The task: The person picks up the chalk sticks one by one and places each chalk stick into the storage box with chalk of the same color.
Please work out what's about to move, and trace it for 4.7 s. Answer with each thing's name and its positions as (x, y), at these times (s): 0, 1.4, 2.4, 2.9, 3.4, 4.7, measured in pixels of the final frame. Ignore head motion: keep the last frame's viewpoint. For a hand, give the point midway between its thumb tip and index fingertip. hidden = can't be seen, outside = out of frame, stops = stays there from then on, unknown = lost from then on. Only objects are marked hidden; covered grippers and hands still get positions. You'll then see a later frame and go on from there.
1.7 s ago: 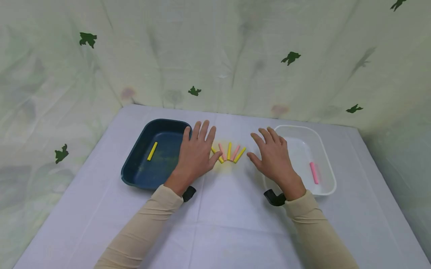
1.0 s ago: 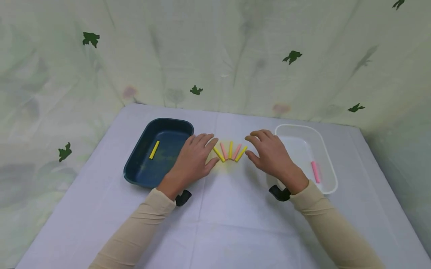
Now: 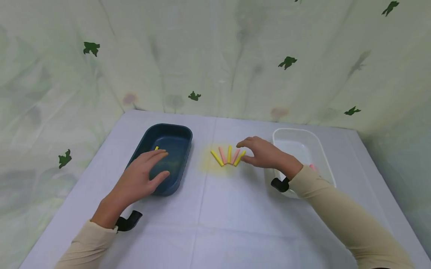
yellow chalk stick: (217, 158) (217, 158) (216, 157) (215, 157) (213, 155) (192, 151)
left hand: (162, 164) (122, 170) stops
right hand: (234, 153) (211, 152) (211, 155) (209, 157) (208, 156) (187, 152)

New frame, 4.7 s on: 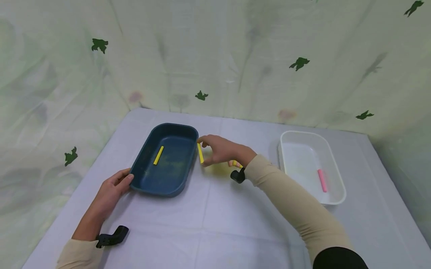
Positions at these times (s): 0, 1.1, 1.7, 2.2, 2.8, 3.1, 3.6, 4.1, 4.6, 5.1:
yellow chalk stick: (200, 153) (191, 153) (190, 152) (188, 153) (162, 160) stops
right hand: (193, 153) (185, 153) (184, 152) (182, 152) (184, 152) (197, 153) (228, 149) (238, 148) (241, 154) (241, 162)

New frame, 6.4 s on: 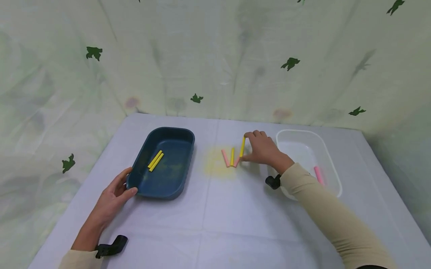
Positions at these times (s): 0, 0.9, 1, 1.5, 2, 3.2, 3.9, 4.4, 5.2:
yellow chalk stick: (242, 146) (244, 134) (242, 134) (235, 135) (215, 140) (188, 151) (188, 150) (163, 157) (163, 157)
right hand: (237, 149) (237, 135) (236, 134) (228, 137) (209, 142) (182, 151) (182, 151) (183, 149) (205, 147)

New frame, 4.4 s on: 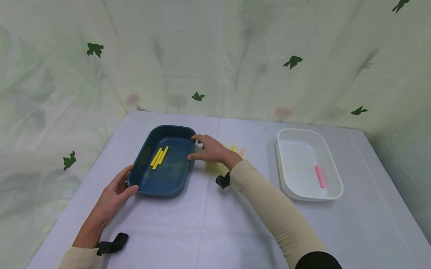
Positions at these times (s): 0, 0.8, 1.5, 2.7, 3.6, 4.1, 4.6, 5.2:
right hand: (184, 147) (206, 145) (225, 144) (226, 154) (226, 155) (226, 155) (227, 155) (227, 151)

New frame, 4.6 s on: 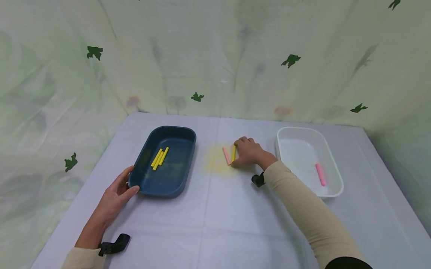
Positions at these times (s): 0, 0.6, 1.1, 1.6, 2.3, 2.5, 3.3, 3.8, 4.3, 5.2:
yellow chalk stick: (234, 153) (234, 150) (230, 144) (225, 146) (207, 148) (201, 149) (189, 153) (189, 153) (188, 153) (166, 158)
right hand: (226, 154) (227, 151) (223, 145) (218, 146) (200, 147) (194, 149) (182, 153) stops

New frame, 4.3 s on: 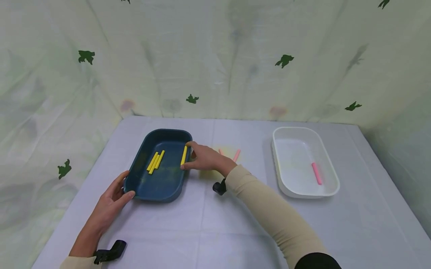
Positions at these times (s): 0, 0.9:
yellow chalk stick: (184, 155) (161, 162)

